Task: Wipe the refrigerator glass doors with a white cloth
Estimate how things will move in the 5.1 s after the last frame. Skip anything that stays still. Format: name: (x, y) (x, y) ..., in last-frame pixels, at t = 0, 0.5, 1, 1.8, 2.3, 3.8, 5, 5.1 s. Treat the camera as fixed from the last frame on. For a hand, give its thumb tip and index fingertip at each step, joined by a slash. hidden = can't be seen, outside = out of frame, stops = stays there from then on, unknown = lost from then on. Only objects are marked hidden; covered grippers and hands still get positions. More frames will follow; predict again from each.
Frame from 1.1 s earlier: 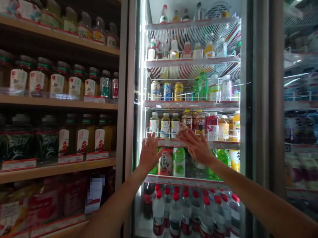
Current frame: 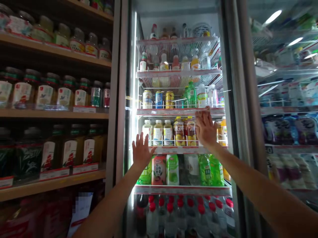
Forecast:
white cloth: (204, 112) (174, 127) (213, 123) (211, 130) (175, 144) (185, 159) (232, 172) (232, 164)
left hand: (154, 146)/(147, 135) (156, 142)/(151, 128) (158, 143)/(152, 129) (162, 159)/(158, 145) (155, 160)/(150, 147) (166, 171)/(163, 156) (184, 178)/(182, 161) (182, 178)/(179, 161)
right hand: (195, 131)/(192, 120) (183, 136)/(175, 127) (206, 139)/(203, 128) (204, 151)/(201, 139) (184, 153)/(173, 144) (195, 171)/(182, 159) (230, 184)/(227, 166) (228, 182)/(224, 164)

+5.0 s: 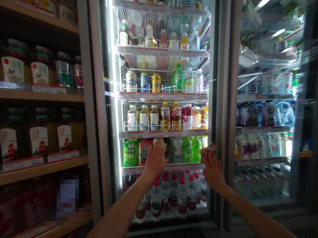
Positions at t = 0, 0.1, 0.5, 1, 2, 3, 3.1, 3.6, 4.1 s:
white cloth: (208, 150) (209, 144) (177, 154) (168, 142) (144, 156) (137, 163) (141, 148) (166, 146) (180, 159)
left hand: (168, 158)/(166, 144) (165, 158)/(164, 144) (158, 162)/(157, 148) (145, 166)/(144, 153) (122, 168)/(119, 155) (124, 171)/(121, 156) (125, 170)/(122, 155) (140, 168)/(138, 154) (157, 171)/(157, 157)
right hand: (205, 160)/(205, 146) (204, 158)/(202, 144) (184, 165)/(174, 154) (175, 163)/(165, 152) (152, 167)/(141, 159) (145, 169)/(134, 162) (150, 166)/(140, 158) (172, 165)/(163, 154) (185, 169)/(177, 159)

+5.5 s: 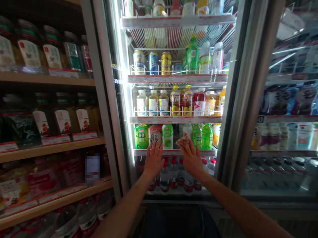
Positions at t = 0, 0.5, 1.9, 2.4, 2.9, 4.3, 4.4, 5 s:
white cloth: (183, 140) (166, 147) (132, 116) (160, 108) (165, 100) (177, 108) (180, 116) (157, 97)
left hand: (164, 159)/(163, 145) (148, 153)/(146, 141) (122, 140)/(118, 129) (159, 119)/(159, 111) (162, 106)/(161, 96) (176, 119)/(177, 106) (179, 125)/(186, 118) (161, 105)/(164, 97)
right hand: (187, 157)/(181, 144) (171, 155)/(163, 147) (143, 123)/(131, 117) (167, 125)/(158, 115) (193, 118)/(190, 109) (196, 117)/(202, 104) stops

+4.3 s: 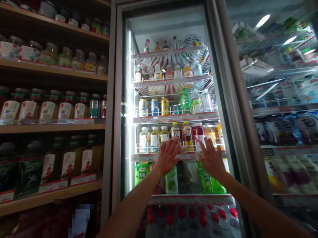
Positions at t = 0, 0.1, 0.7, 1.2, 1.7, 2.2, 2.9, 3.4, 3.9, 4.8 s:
white cloth: (177, 145) (181, 153) (158, 136) (160, 137) (132, 136) (141, 133) (145, 131) (149, 132) (146, 134) (140, 136)
left hand: (177, 156)/(176, 143) (182, 164)/(187, 155) (161, 143)/(164, 135) (164, 145)/(163, 135) (141, 143)/(143, 133) (147, 140)/(149, 131) (151, 136)/(152, 126) (154, 138)/(155, 129) (151, 141)/(151, 132) (145, 142)/(146, 132)

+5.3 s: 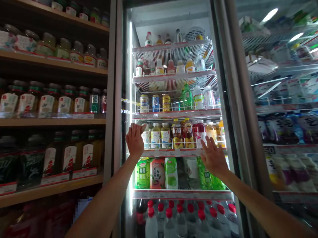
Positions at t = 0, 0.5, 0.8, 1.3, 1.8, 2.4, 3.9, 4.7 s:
white cloth: (138, 128) (155, 134) (162, 132) (148, 132) (158, 141) (178, 129) (218, 131) (202, 143)
left hand: (143, 135)/(143, 126) (154, 141)/(159, 132) (162, 140)/(164, 130) (152, 138)/(151, 129) (152, 144)/(149, 137) (155, 147)/(148, 137) (156, 149)/(149, 138) (157, 156)/(149, 144)
right hand: (201, 152)/(202, 139) (201, 152)/(201, 139) (200, 152)/(202, 139) (198, 150)/(200, 137) (163, 149)/(157, 140) (182, 139)/(183, 127) (209, 150)/(213, 137) (199, 161)/(200, 149)

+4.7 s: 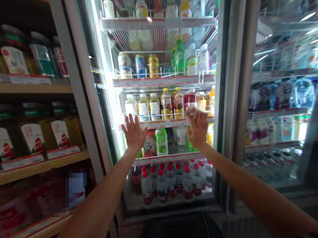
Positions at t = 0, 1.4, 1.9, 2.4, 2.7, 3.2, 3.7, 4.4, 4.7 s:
white cloth: (193, 113) (179, 115) (173, 143) (184, 121) (174, 139) (171, 127) (189, 112) (186, 129) (185, 146)
left hand: (147, 128)/(136, 117) (150, 143)/(143, 130) stops
right hand: (188, 130)/(190, 118) (179, 135)/(175, 125) (177, 148)/(171, 140) (180, 136)/(178, 127) (177, 146)/(171, 138) (172, 140)/(166, 130) (186, 134)/(186, 121) (184, 144)/(181, 134) (187, 151)/(182, 142)

